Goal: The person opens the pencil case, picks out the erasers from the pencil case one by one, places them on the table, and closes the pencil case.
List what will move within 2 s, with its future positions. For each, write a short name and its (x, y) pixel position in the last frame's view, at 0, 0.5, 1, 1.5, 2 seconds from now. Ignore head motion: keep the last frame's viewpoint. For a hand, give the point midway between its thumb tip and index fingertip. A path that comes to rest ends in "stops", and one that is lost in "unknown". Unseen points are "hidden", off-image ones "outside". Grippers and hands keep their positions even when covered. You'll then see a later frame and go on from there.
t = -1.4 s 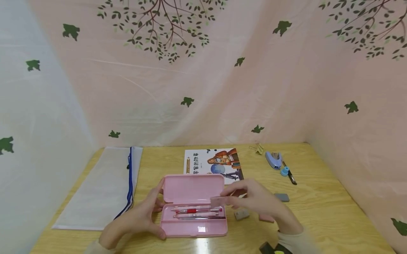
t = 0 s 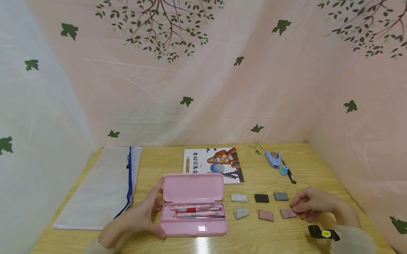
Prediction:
pink plastic pencil case: (194, 205) (194, 205) (194, 205) (194, 208) (193, 217)
left hand: (166, 202) (165, 202) (165, 202) (167, 203) (165, 216)
right hand: (293, 208) (267, 175) (223, 187) (225, 184) (219, 210)

